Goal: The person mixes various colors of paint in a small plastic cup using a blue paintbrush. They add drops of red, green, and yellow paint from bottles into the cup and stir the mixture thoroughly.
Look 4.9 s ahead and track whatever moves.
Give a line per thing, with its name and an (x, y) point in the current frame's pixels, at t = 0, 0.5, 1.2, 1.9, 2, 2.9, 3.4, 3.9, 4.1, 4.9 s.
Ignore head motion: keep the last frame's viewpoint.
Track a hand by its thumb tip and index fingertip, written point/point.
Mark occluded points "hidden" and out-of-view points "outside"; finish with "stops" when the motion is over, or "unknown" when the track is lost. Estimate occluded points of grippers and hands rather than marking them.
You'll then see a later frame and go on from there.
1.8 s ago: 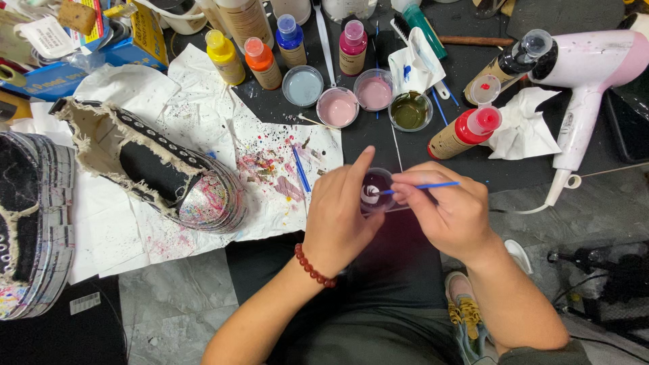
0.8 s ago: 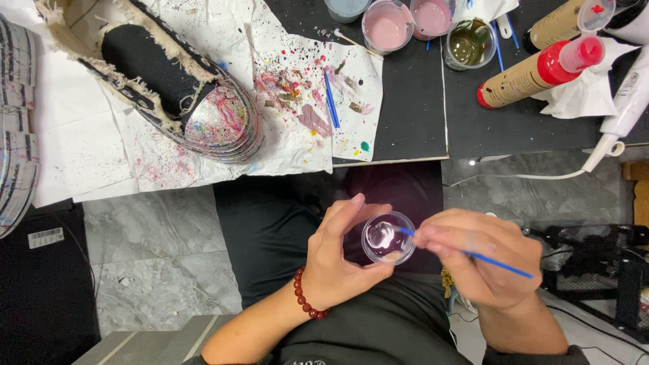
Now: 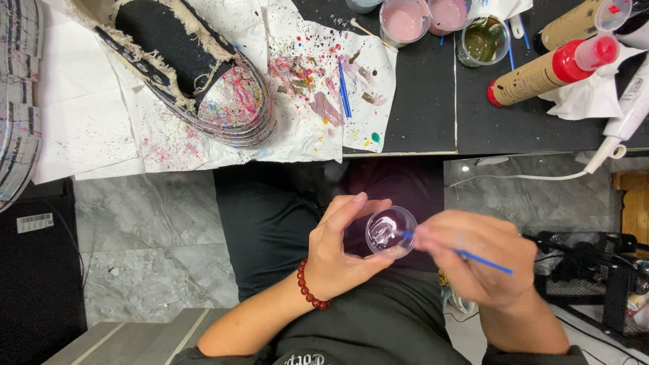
clear plastic cup of dark purple paint: (390, 231) (387, 232) (381, 230) (369, 228) stops
blue paintbrush: (450, 250) (452, 238) (449, 242) (426, 256) (436, 260) (429, 258) (439, 269) (431, 256) (425, 262) (433, 257)
left hand: (399, 248)/(363, 195) (397, 249)/(358, 195) (398, 248)/(353, 193) (386, 233)/(351, 194) (382, 230)/(350, 193) (388, 230)/(358, 185) (392, 231)/(372, 201) (390, 233)/(369, 206) (391, 236)/(371, 206) (384, 234)/(369, 204)
right hand: (424, 236)/(428, 228) (427, 223)/(428, 215) (418, 231)/(421, 220) (404, 243)/(405, 239) (413, 244)/(410, 236) (407, 247)/(407, 238) (412, 257)/(412, 248) (407, 243)/(408, 237) (406, 247)/(406, 240) (414, 242)/(413, 234)

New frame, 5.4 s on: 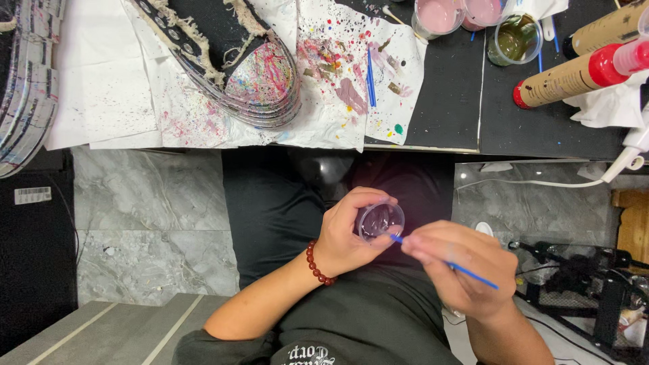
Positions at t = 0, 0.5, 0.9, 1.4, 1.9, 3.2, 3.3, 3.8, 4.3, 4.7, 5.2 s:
clear plastic cup of dark purple paint: (380, 222) (373, 219) (376, 220) (372, 217) (372, 219) (367, 218) (368, 217) (366, 215) (367, 204) stops
blue paintbrush: (440, 261) (431, 262) (427, 258) (421, 252) (445, 235) (445, 253) (438, 253) (429, 247) (424, 232) (433, 253) (425, 247)
left hand: (399, 230)/(384, 196) (397, 225)/(376, 192) (399, 226)/(383, 197) (397, 229)/(379, 194) (394, 231)/(379, 196) (383, 218)/(370, 192) (382, 218)/(369, 191) (383, 221)/(370, 189) (390, 215)/(374, 179) (388, 221)/(375, 181) (386, 220)/(375, 181)
right hand: (417, 246)/(422, 239) (409, 246)/(411, 239) (408, 244)/(407, 239) (399, 238)/(404, 230) (424, 217)/(427, 209) (414, 244)/(424, 232) (410, 239)/(416, 233) (403, 235)/(409, 229) (405, 218)/(407, 219) (407, 246)/(412, 244) (403, 242)/(406, 240)

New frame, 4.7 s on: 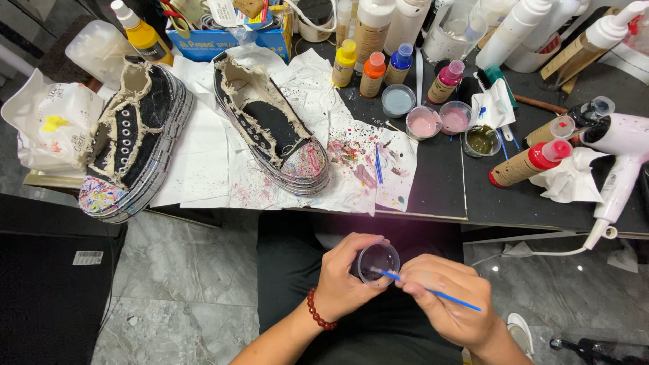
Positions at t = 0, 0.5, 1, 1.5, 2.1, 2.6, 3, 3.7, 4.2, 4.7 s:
left hand: (393, 274)/(380, 238) (391, 273)/(379, 238) (390, 277)/(383, 240) (387, 277)/(380, 243) (387, 276)/(378, 243) (384, 277)/(377, 243) (385, 273)/(378, 240) (385, 282)/(372, 244) (383, 287)/(382, 248) (382, 280)/(381, 246)
right hand: (405, 284)/(409, 282) (401, 281)/(403, 278) (413, 271)/(414, 271) (403, 288)/(407, 282) (400, 286)/(404, 284) (403, 286)/(407, 286) (402, 282)/(406, 281) (404, 284)/(409, 275) (410, 288)/(411, 278) (410, 279)/(415, 273)

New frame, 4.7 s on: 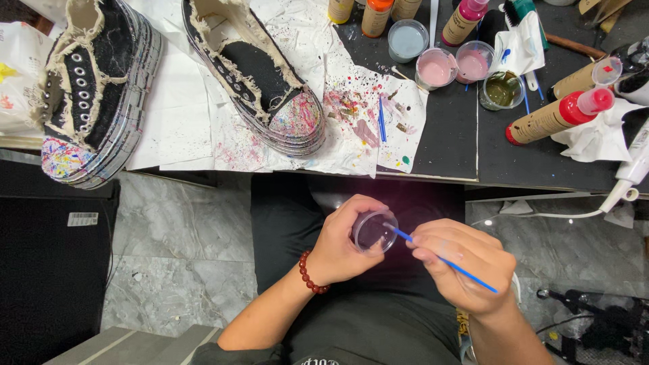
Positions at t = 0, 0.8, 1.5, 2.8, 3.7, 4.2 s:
blue paintbrush: (441, 259) (437, 254) (432, 256) (427, 267) (443, 264) (426, 248)
left hand: (383, 244)/(384, 209) (385, 244)/(381, 206) (386, 241)/(380, 205) (385, 253)/(384, 207) (382, 247)/(380, 209) (381, 235)/(372, 201)
right hand: (415, 247)/(422, 241) (412, 242)/(416, 243) (410, 247)/(414, 245) (404, 263)/(408, 249) (415, 252)/(424, 246) (410, 238)/(411, 238)

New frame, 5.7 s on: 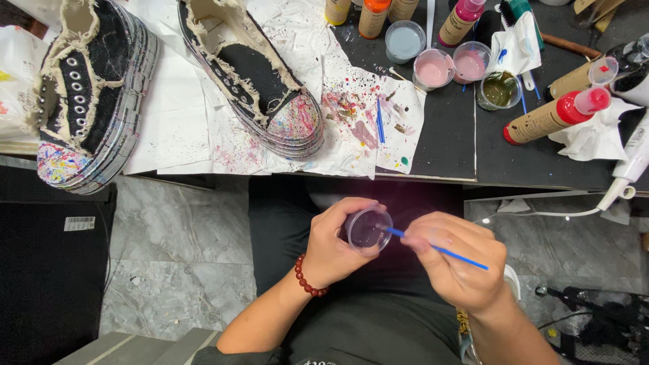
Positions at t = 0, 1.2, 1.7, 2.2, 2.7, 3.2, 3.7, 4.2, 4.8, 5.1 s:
blue paintbrush: (432, 247) (446, 251) (439, 254) (427, 250) (423, 257) (423, 254) (423, 252) (428, 251) (427, 262) (438, 255)
left hand: (382, 236)/(373, 201) (385, 255)/(383, 207) (383, 254)/(382, 210) (384, 252)/(376, 211) (384, 251)/(375, 211) (384, 246)/(372, 214) (383, 244)/(371, 211) (382, 245)/(369, 208) (386, 244)/(372, 208) (386, 249)/(374, 211)
right hand: (411, 235)/(413, 237) (416, 241)/(419, 234) (408, 245)/(414, 236) (404, 239)/(407, 233) (398, 251)/(404, 241) (399, 239)/(401, 237) (398, 238)/(401, 239) (403, 234)/(405, 236) (401, 251)/(404, 244) (413, 246)/(411, 239)

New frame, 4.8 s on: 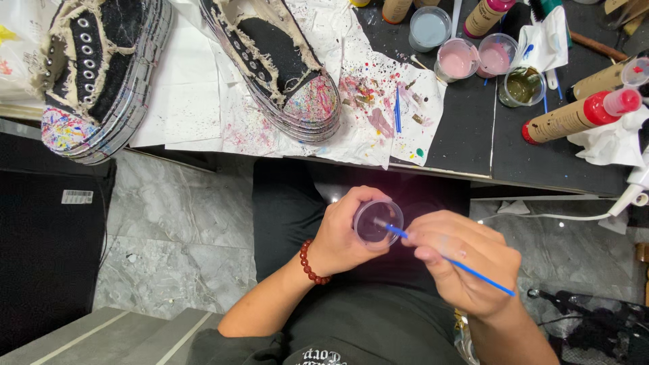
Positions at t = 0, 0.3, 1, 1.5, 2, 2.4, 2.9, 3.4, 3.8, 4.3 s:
blue paintbrush: (444, 258) (455, 251) (462, 270) (457, 259) (444, 261) (442, 262) (434, 274) (451, 270) (451, 269) (448, 253)
left hand: (395, 237)/(384, 199) (395, 242)/(385, 203) (397, 238)/(387, 199) (392, 225)/(385, 195) (389, 222)/(380, 190) (394, 231)/(388, 193) (396, 241)/(395, 193) (391, 235)/(391, 193) (391, 236)/(392, 196) (391, 228)/(387, 197)
right hand: (417, 245)/(420, 238) (429, 240)/(427, 233) (437, 257)/(438, 248) (434, 246)/(437, 237) (423, 253)/(424, 241) (422, 257)/(423, 247) (411, 269)/(413, 256) (427, 254)/(430, 246) (426, 256)/(428, 247) (425, 242)/(433, 238)

